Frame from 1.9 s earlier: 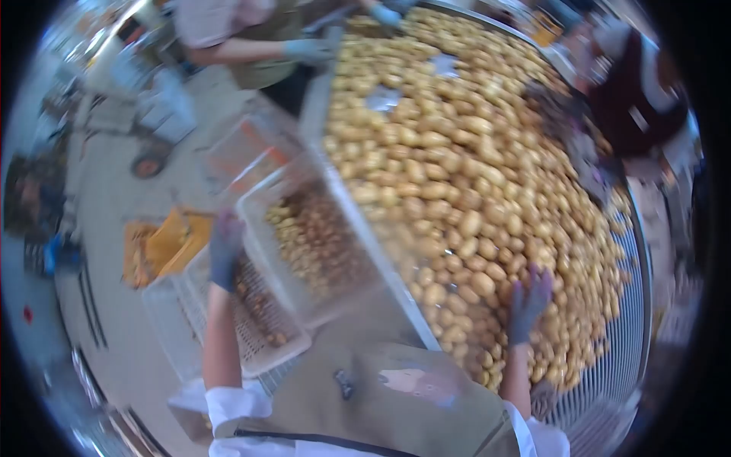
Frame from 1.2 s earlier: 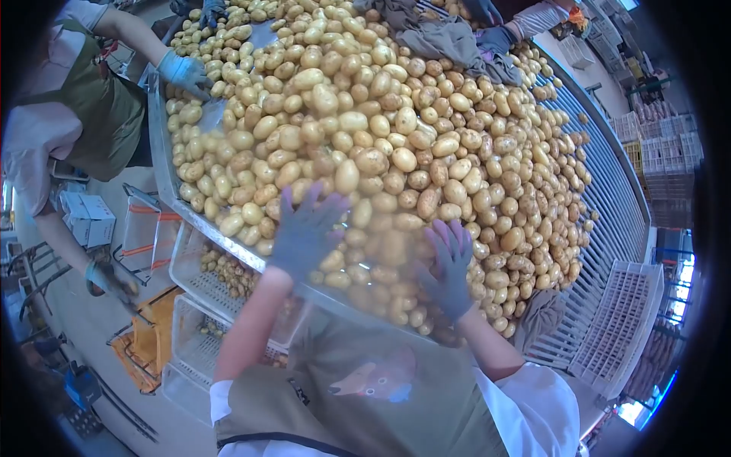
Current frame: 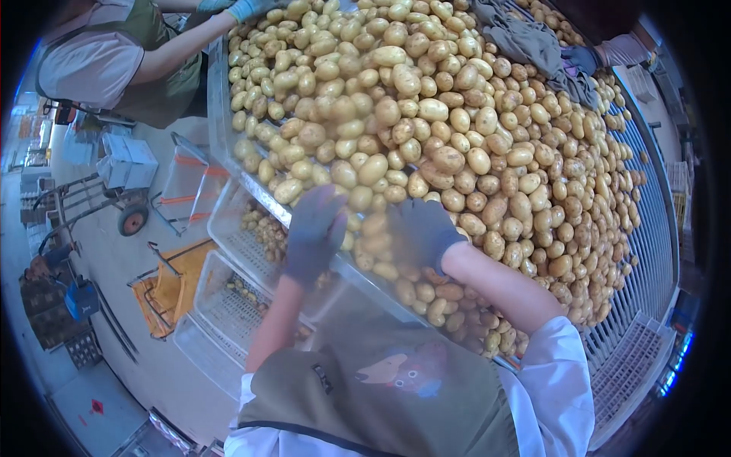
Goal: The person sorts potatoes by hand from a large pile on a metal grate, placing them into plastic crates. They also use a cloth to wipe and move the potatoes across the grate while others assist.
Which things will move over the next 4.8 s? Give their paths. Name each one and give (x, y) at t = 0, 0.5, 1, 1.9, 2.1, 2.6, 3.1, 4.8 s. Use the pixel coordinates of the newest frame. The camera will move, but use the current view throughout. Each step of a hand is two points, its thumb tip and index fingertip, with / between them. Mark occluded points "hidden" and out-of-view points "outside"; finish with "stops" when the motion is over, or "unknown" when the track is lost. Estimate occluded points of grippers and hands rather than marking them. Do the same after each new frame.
small yellow potato: hidden (344, 256) (327, 265) (304, 273) (304, 275) (261, 325) (259, 332) (261, 345)
left hand: (342, 215)/(342, 194) (333, 251)/(348, 230) (328, 284)/(328, 239) (289, 284)/(305, 247) (302, 292)/(304, 256) (258, 334)/(254, 312) (255, 338)/(253, 321) (252, 344)/(260, 338)
right hand: (402, 238)/(399, 220) (389, 222)/(376, 191) (406, 246)/(368, 212) (398, 260)/(367, 207) (395, 257)/(366, 207) (390, 251)/(364, 209) (393, 241)/(392, 221) (439, 240)/(405, 244)

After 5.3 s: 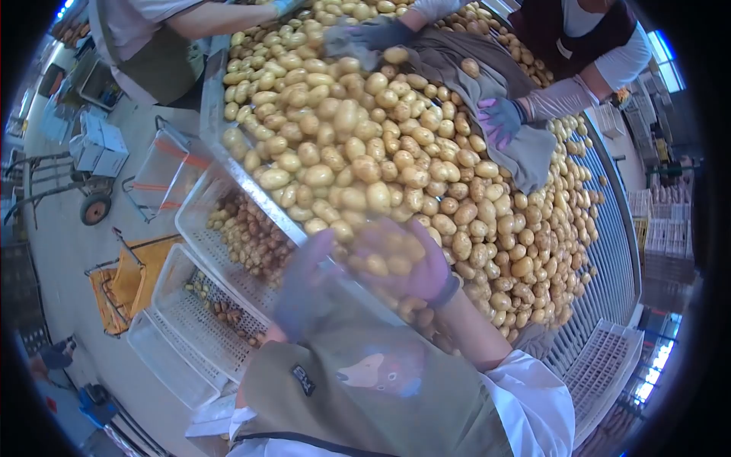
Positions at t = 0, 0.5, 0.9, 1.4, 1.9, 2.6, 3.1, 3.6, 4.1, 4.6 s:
handful of small potatoes: (389, 255) (412, 255) (401, 247) (402, 249) (390, 240) (287, 259) (150, 187) hidden hidden hidden
left hand: (337, 269)/(327, 235) (392, 249)/(393, 221) (362, 219)/(386, 208) (386, 236)/(403, 224) (380, 230)/(398, 217) (273, 252)/(291, 228) (155, 204)/(171, 190) (400, 227)/(412, 194) (389, 216)/(397, 188) (385, 215)/(388, 183)
right hand: (416, 223)/(377, 222) (429, 237)/(393, 225) (444, 235)/(403, 230) (443, 251)/(434, 224) (455, 251)/(473, 227) (442, 157)/(448, 135) (468, 217)/(471, 194) (403, 243)/(405, 213) (407, 128)/(410, 105) (356, 87)/(345, 81)

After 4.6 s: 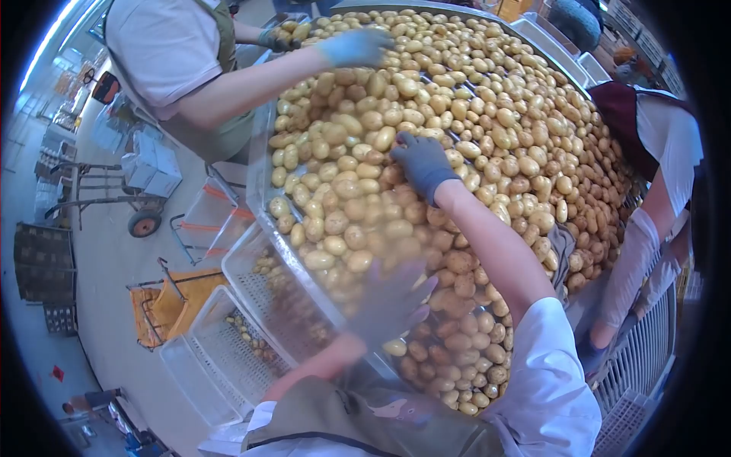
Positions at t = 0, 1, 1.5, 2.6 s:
left hand: (424, 310)/(432, 279) (374, 163)/(376, 160) (350, 331)/(358, 312) (393, 274)/(389, 263)
right hand: (406, 167)/(396, 159) (469, 235)/(436, 238) (355, 340)/(344, 311) (437, 286)/(440, 267)

